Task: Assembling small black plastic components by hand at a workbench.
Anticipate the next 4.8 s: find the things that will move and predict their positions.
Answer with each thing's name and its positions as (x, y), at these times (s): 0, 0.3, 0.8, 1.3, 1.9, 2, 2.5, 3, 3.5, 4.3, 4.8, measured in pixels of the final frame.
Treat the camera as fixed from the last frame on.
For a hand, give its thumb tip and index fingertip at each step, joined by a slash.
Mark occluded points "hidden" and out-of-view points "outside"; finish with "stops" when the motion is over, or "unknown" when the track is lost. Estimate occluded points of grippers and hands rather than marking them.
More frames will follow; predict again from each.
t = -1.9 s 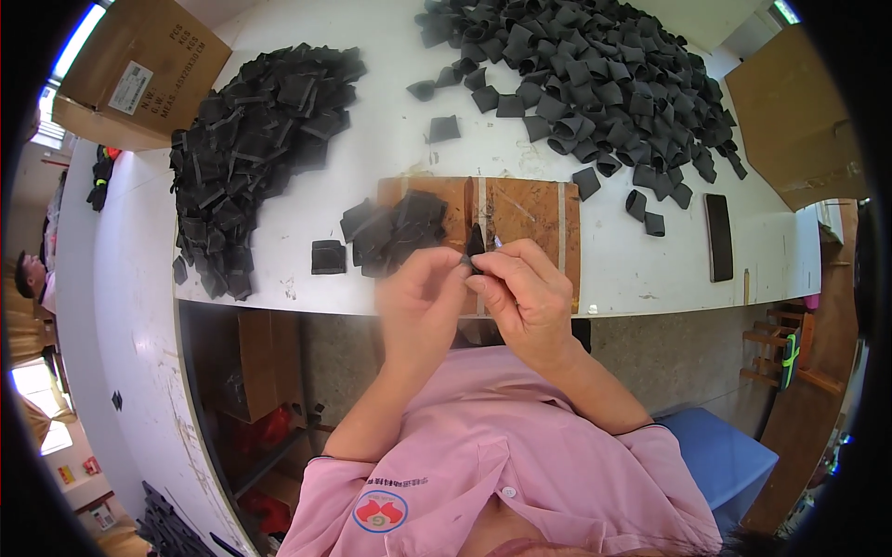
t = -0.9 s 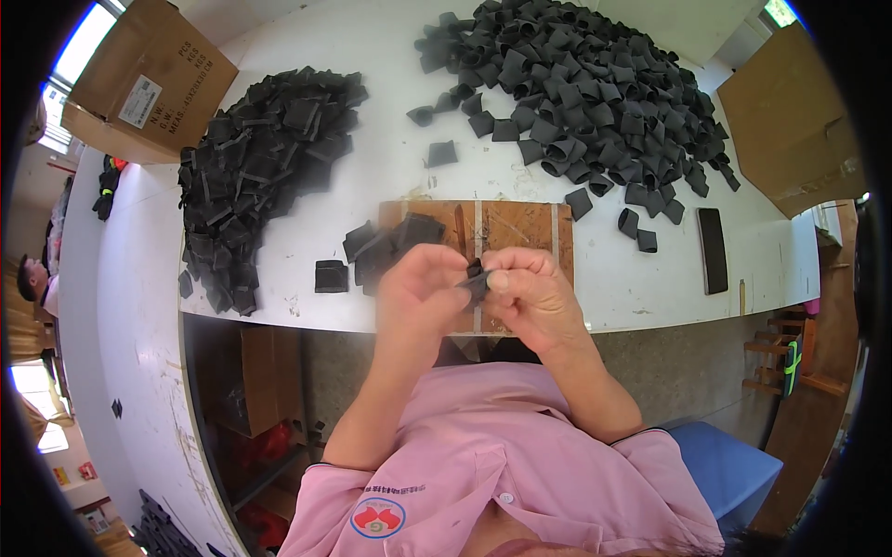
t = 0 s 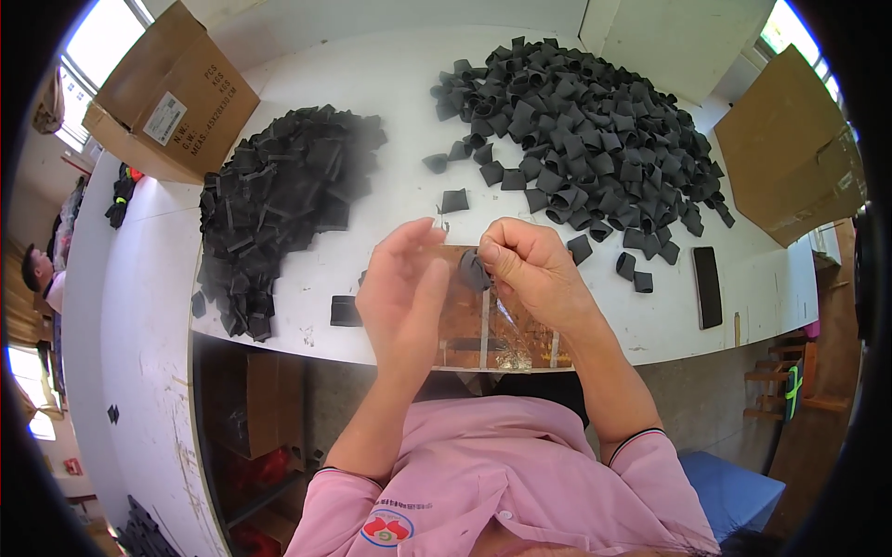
black fabric sleeve: (474, 270) (488, 283) (480, 273) (484, 275) (457, 285) (461, 282) (445, 278) (476, 280) (453, 277) (457, 284) (481, 277)
left hand: (444, 261)/(437, 231) (473, 278)/(472, 266) (469, 274)/(465, 266) (458, 259)/(456, 253) (401, 266)/(417, 267) (416, 270)/(425, 269) (390, 272)/(406, 273) (446, 279)/(438, 253) (437, 283)/(432, 289) (436, 287)/(433, 301) (462, 275)/(455, 274)
right hand: (481, 244)/(484, 270) (472, 267)/(476, 288) (477, 285)/(490, 272) (472, 297)/(481, 263) (496, 292)/(498, 263) (490, 284)/(491, 259) (477, 281)/(480, 254) (480, 303)/(491, 279) (467, 288)/(478, 275) (471, 286)/(473, 273) (479, 297)/(485, 266)

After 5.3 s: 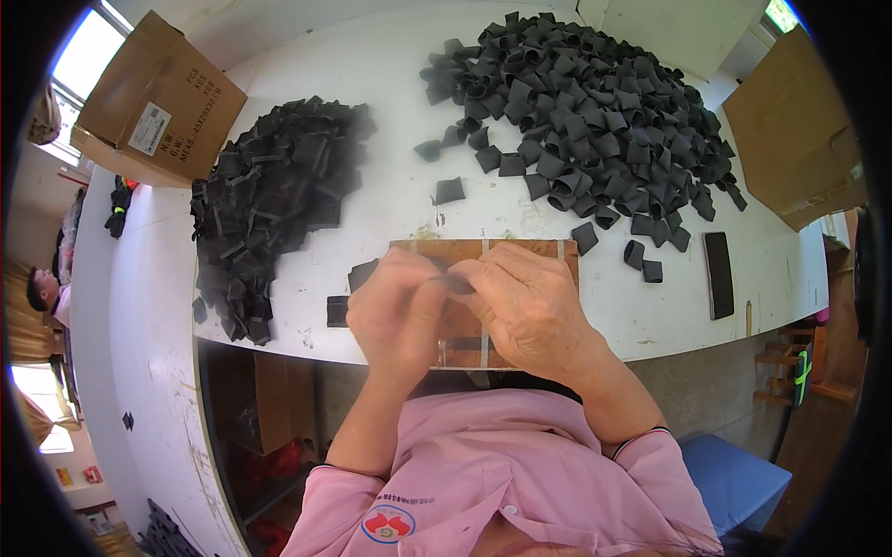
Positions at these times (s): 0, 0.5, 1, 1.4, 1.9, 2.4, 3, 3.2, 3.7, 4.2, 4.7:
black fabric sleeve: (454, 284) (452, 281) (463, 287) (490, 256) hidden hidden hidden hidden hidden hidden hidden
black fabric sleeve: (337, 311) (337, 311) (337, 311) (337, 311) (322, 300) (484, 333) (460, 314) (473, 331) (440, 284) (463, 291) (429, 287)
small thin metal tool: hidden hidden (497, 304) (496, 333) (495, 361) hidden hidden hidden hidden hidden hidden
left hand: (446, 280)/(437, 287) (433, 290)/(418, 294) (461, 290)/(455, 276) (411, 287)/(401, 282) (323, 307)/(320, 303) (458, 338)/(464, 324) (455, 321)/(450, 316) (465, 338)/(460, 318) (413, 281)/(424, 258) (461, 283)/(459, 258) (392, 284)/(400, 273)
right hand: (466, 298)/(465, 270) (464, 294)/(469, 283) (489, 313)/(498, 284) (531, 250)/(527, 245) (455, 363)/(455, 341) (505, 307)/(495, 314) (482, 318)/(483, 310) (489, 319)/(490, 315) (469, 253)/(473, 284) (467, 313)/(487, 267) (466, 288)/(474, 266)

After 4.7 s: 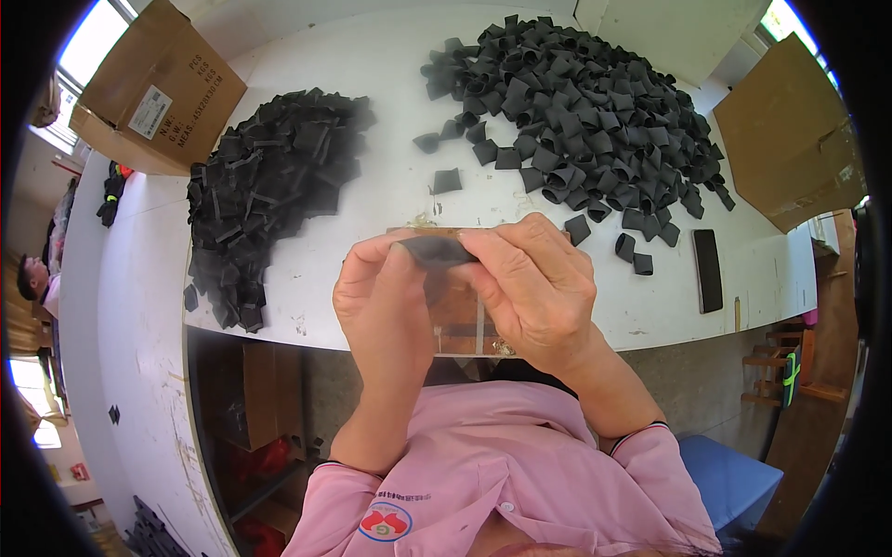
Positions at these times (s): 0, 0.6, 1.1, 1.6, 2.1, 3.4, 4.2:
black fabric sleeve: (438, 252) (451, 268) hidden hidden hidden hidden hidden
black fabric sleeve: hidden hidden hidden (464, 306) (465, 299) (464, 264) (443, 271)
left hand: (398, 255)/(406, 246) (419, 274)/(420, 270) (422, 310)/(417, 294) (438, 330)/(432, 315) (463, 325)/(460, 319) (437, 268)/(430, 230) (401, 264)/(412, 262)
right hand: (468, 264)/(478, 238) (476, 267)/(481, 256) (501, 287)/(493, 294) (471, 300)/(462, 310) (484, 313)/(489, 301) (472, 238)/(477, 255) (469, 275)/(476, 260)

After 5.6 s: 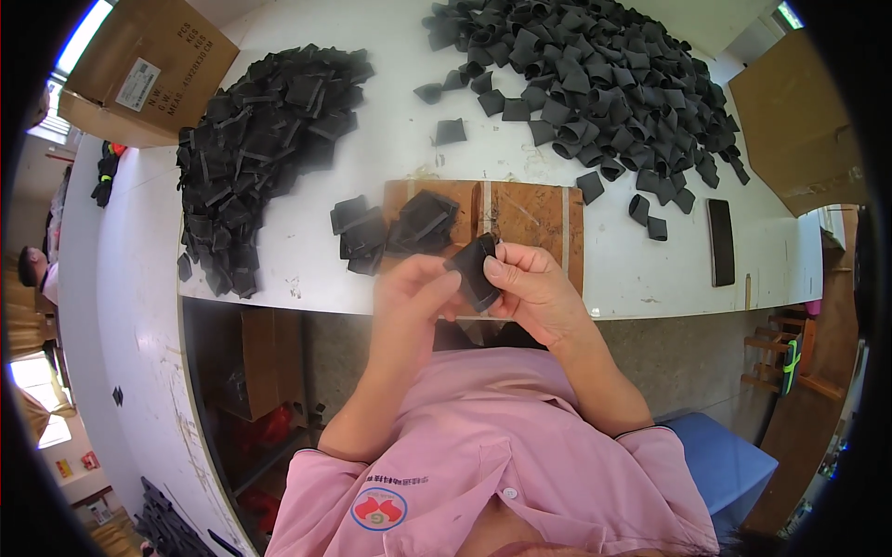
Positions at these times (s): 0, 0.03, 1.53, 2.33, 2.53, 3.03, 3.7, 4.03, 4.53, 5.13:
black fabric sleeve: (475, 272) (474, 272) (478, 262) (458, 210) (438, 191) (454, 210) (474, 207) (575, 64) hidden hidden
left hand: (447, 274)/(451, 268) (450, 274)/(452, 270) (447, 245)/(447, 222) (427, 191)/(432, 173) (377, 186)/(402, 182) (431, 208)/(428, 177) (460, 206)/(455, 191) (427, 214)/(414, 195) (423, 217)/(423, 207) (445, 242)/(443, 238)
right hand: (488, 259)/(482, 267) (485, 261)/(483, 265) (495, 250)/(491, 269) (456, 242)/(480, 186) (478, 216)/(487, 183) (499, 238)/(515, 204) (490, 223)/(497, 213) (572, 108)/(552, 111) (499, 256)/(496, 258) (478, 250)/(479, 243)

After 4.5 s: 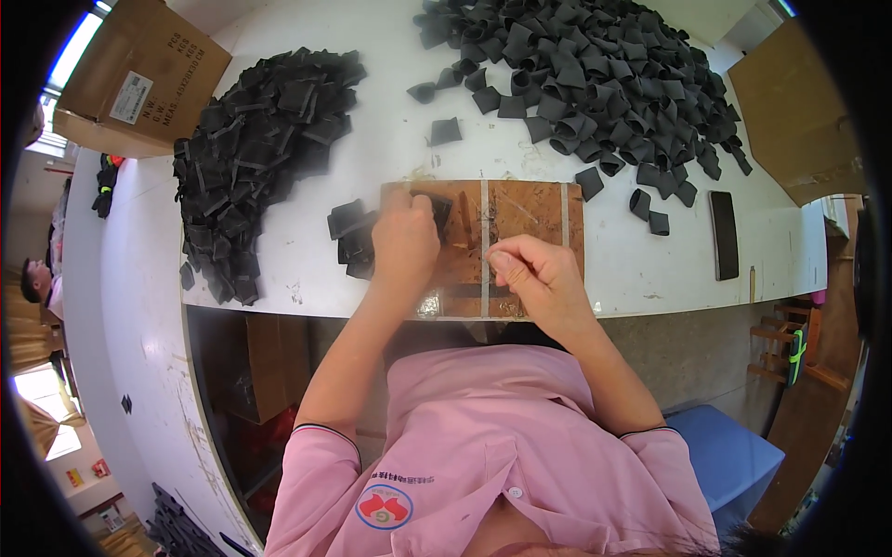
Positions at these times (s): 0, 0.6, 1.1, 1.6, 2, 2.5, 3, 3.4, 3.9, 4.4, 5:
black fabric sleeve: hidden (457, 249) (475, 255) (463, 221) (463, 217) (450, 223) (438, 206) (452, 225) (507, 118) hidden hidden
black fabric sleeve: hidden hidden hidden hidden hidden hidden hidden hidden hidden (426, 229) (468, 272)
left hand: (421, 219)/(422, 209) (442, 246)/(440, 242) (447, 252)/(444, 238) (428, 218)/(439, 190) (443, 213)/(442, 196) (405, 221)/(413, 203) (405, 216)/(411, 198) (439, 221)/(435, 192) (439, 207)/(430, 193) (414, 211)/(413, 203) (442, 263)/(441, 263)
right hand: (497, 258)/(494, 260) (475, 254)/(476, 247) (495, 235)/(490, 256) (473, 190)/(478, 220) (455, 246)/(474, 192) (475, 229)/(472, 194) (480, 215)/(473, 193) (473, 231)/(479, 214) (522, 128)/(514, 141) (480, 279)/(486, 275) (490, 288)/(499, 270)

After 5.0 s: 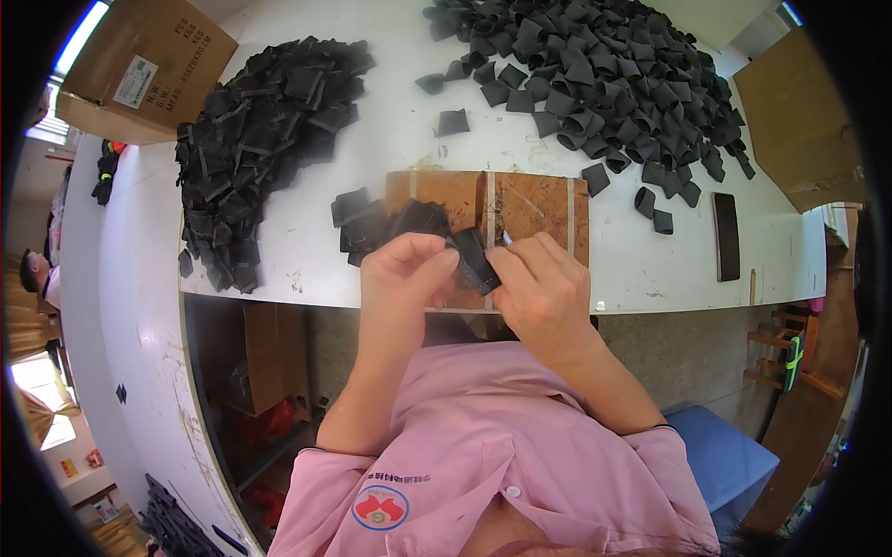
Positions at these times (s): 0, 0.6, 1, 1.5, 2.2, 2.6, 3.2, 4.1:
black fabric sleeve: (474, 260) (483, 240) (474, 250) (473, 195) (450, 196) (470, 189) hidden hidden
black fabric sleeve: hidden hidden hidden hidden hidden hidden (416, 220) (513, 271)
left hand: (449, 251)/(447, 251) (465, 255)/(456, 236) (446, 239)/(442, 222) (436, 194)/(423, 153) (406, 200)/(410, 182) (465, 197)/(467, 170) (415, 217)/(405, 203) (478, 268)/(480, 255)
right hand: (496, 278)/(506, 259) (495, 249)/(498, 238) (494, 242)/(496, 264) (482, 182)/(483, 203) (484, 204)/(493, 189) (490, 207)/(498, 193) (544, 173)/(528, 171) (523, 250)/(510, 253)

